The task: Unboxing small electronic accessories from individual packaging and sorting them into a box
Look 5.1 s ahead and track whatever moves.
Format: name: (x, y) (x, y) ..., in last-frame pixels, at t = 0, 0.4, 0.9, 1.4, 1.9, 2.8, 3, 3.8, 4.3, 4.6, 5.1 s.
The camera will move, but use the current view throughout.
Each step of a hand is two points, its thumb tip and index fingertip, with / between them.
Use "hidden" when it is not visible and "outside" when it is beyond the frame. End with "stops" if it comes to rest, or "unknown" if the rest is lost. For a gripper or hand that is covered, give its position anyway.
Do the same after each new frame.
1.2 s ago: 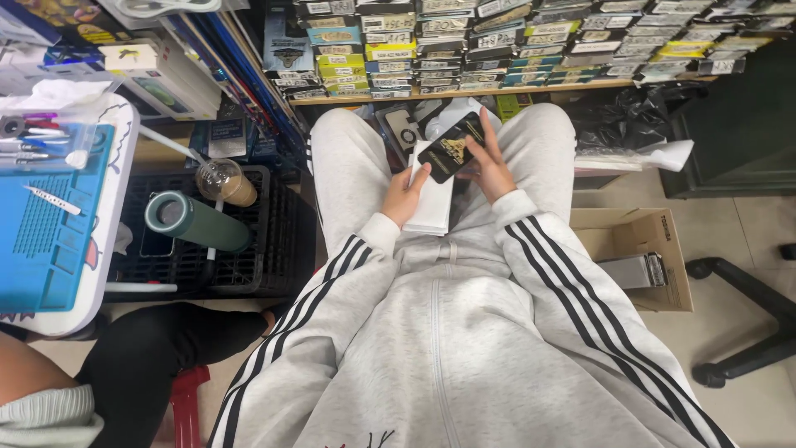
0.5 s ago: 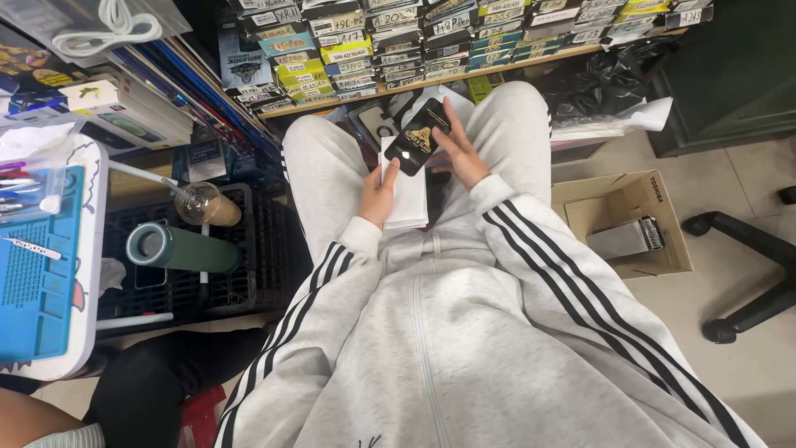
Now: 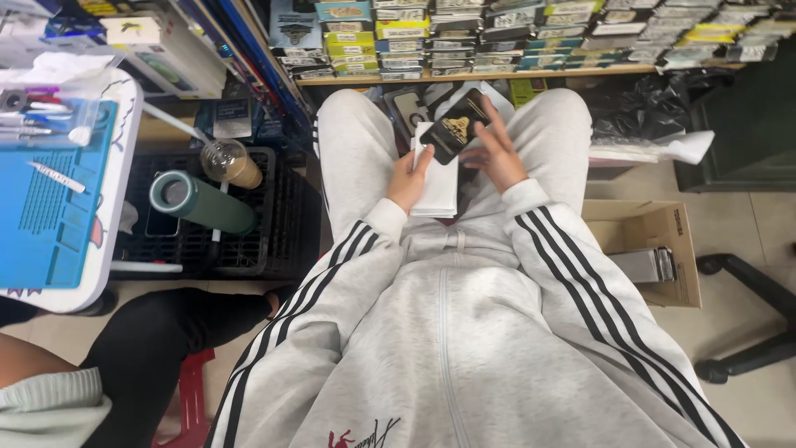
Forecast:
left hand: (436, 146)/(442, 160) (424, 143)/(432, 158) (435, 144)/(443, 159) (438, 150)/(442, 164) (440, 150)/(443, 167) (439, 148)/(443, 166) (436, 148)/(442, 161) (419, 145)/(427, 152) (436, 144)/(442, 158) (437, 147)/(443, 164) (443, 146)/(445, 166)
right hand: (472, 122)/(480, 97) (440, 162)/(428, 145) (477, 122)/(478, 100) (450, 151)/(441, 132) (445, 153)/(435, 135) (474, 124)/(492, 97) (460, 135)/(473, 104) (445, 157)/(431, 139) (478, 124)/(489, 97) (446, 152)/(435, 134) (461, 137)/(462, 113)

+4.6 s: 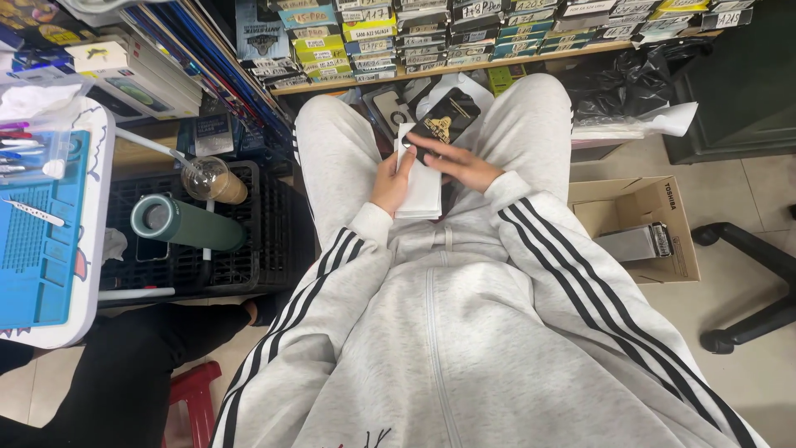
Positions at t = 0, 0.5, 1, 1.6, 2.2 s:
black screen protector with gold logo: (442, 126) (443, 129) (442, 126) (459, 119) (471, 101)
right hand: (422, 151)/(411, 133) (437, 134)/(436, 110) (478, 106)/(490, 91) (464, 113)/(464, 116) (483, 105)/(484, 104)

